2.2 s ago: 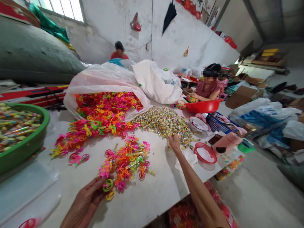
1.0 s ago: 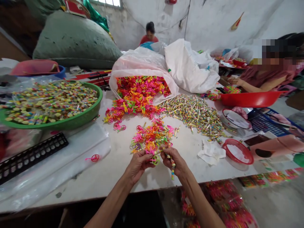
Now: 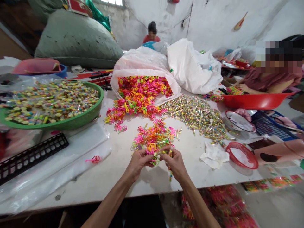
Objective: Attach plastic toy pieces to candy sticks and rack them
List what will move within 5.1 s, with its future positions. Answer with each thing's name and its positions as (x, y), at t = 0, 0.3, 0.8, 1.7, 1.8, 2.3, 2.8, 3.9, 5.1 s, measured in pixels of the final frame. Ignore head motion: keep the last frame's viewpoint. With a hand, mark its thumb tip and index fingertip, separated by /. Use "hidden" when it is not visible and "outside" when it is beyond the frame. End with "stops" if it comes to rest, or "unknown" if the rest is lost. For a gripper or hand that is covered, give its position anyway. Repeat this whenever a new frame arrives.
bunch of striped candy sticks: (170, 168) (176, 153) (176, 158) (167, 170) (167, 169) (166, 170) (168, 169) (162, 159) (149, 175)
pink toy bicycle with magenta wheels: (121, 128) (121, 128) (122, 127) (148, 158) (149, 161) (152, 163) (151, 163) hidden hidden
pink toy bicycle with red wheels: hidden hidden hidden hidden hidden hidden hidden (123, 124) (135, 164)
left hand: (156, 154)/(156, 155) (149, 139)/(150, 136) (123, 131)/(128, 127) (148, 155)/(146, 149) (149, 158)/(147, 151) (151, 160)/(150, 153) (151, 158)/(149, 152) (123, 127)/(123, 122) (137, 163)/(139, 162)
right hand: (161, 153)/(161, 149) (167, 139)/(167, 135) (168, 141)/(169, 143) (155, 153)/(154, 154) (157, 150)/(156, 152) (157, 152)/(161, 151) (158, 154)/(161, 153) (159, 138)/(156, 145) (143, 153)/(144, 156)

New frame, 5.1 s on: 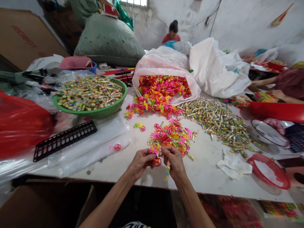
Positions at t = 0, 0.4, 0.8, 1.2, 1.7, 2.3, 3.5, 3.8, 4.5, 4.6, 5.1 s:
bunch of striped candy sticks: (168, 168) (170, 170) (181, 156) hidden hidden hidden hidden hidden hidden hidden hidden
yellow and green toy bicycle: (139, 127) (139, 127) (147, 138) (158, 151) (151, 153) (152, 156) (162, 157) (161, 160) hidden hidden hidden
yellow toy bicycle with pink wheels: hidden hidden hidden hidden hidden hidden hidden hidden hidden (131, 116) (135, 130)
right hand: (163, 147)/(163, 151) (164, 146)/(165, 150) (180, 132)/(176, 132) (176, 129)/(171, 135) (164, 144)/(165, 140) (169, 151)/(167, 153) (168, 150)/(167, 154) (167, 152)/(168, 156) (169, 150)/(171, 147) (165, 155)/(166, 153) (160, 146)/(159, 144)

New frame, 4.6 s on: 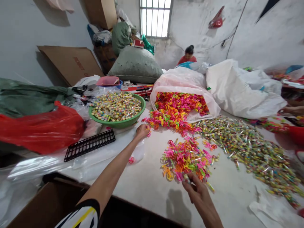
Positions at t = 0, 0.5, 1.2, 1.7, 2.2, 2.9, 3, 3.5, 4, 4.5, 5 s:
yellow toy bicycle with pink wheels: (148, 130) (151, 146) (171, 186) hidden hidden hidden hidden hidden hidden hidden hidden
orange toy bicycle with green wheels: hidden (152, 163) (152, 163) (156, 161) (161, 160) (174, 177) (176, 177) (174, 179) (172, 178) (178, 174) (178, 181)
striped candy stick: hidden hidden hidden hidden hidden (193, 172) (184, 176) (179, 177) (172, 179) (182, 173) (180, 180)
left hand: (151, 129)/(149, 128) (152, 147)/(151, 144) (172, 184)/(169, 178) unknown
right hand: (182, 179)/(182, 177) (177, 167)/(175, 165) (175, 184)/(175, 185) (197, 162)/(196, 154) unknown

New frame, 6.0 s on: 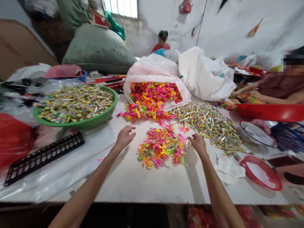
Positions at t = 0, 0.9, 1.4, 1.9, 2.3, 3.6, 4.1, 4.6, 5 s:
red and blue toy bicycle: hidden (132, 137) (145, 162) (148, 165) (148, 158) hidden hidden hidden hidden
green toy bicycle with red wheels: hidden hidden hidden hidden hidden (130, 143) (135, 155) (136, 162) (138, 166)
left hand: (135, 133)/(137, 128) (133, 139)/(133, 133) (144, 163)/(143, 160) (148, 166)/(147, 164) (148, 157)/(146, 158) (130, 144)/(131, 142) (137, 153)/(136, 151) (137, 161)/(139, 157) (140, 164)/(143, 163)
right hand: (188, 136)/(188, 136) (158, 159)/(158, 159) (154, 161)/(152, 164) (156, 163)/(155, 171) (155, 156)/(152, 163) (204, 137)/(204, 139) (156, 157)/(156, 155) (145, 158)/(143, 158) (145, 161)/(145, 162)

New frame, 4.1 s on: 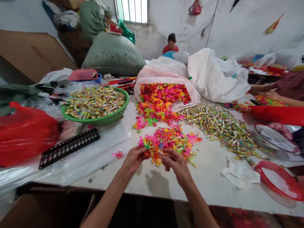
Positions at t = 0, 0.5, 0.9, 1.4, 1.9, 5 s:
green toy bicycle with red wheels: (146, 150) (148, 156) (150, 160) (165, 145) hidden hidden
left hand: (148, 148)/(147, 147) (149, 155)/(150, 152) (152, 158)/(153, 158) (134, 152)/(135, 154) (138, 153)/(143, 149) (220, 226)/(211, 219)
right hand: (167, 153)/(166, 151) (156, 153)/(154, 153) (156, 156)/(155, 157) (173, 144)/(170, 144) (206, 141)/(205, 139) (226, 219)/(216, 212)

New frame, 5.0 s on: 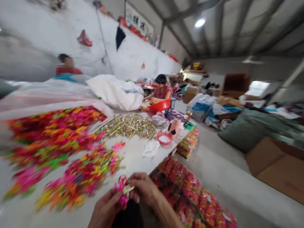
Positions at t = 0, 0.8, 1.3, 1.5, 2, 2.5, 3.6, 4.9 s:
magenta toy bicycle: (122, 191) (113, 170) (108, 173) (106, 174) (100, 176) (82, 175) hidden hidden
pale yellow candy stick: (129, 189) (121, 165) (115, 167) (112, 168) (105, 170) hidden hidden hidden
left hand: (125, 189)/(125, 192) (116, 166)/(114, 168) (146, 157)/(146, 152) unknown
right hand: (128, 181)/(127, 184) (124, 158)/(123, 161) (141, 151)/(140, 153) (138, 156)/(137, 156) (106, 168)/(106, 167) (89, 169)/(88, 168) (100, 151)/(100, 149) (127, 136)/(128, 134)

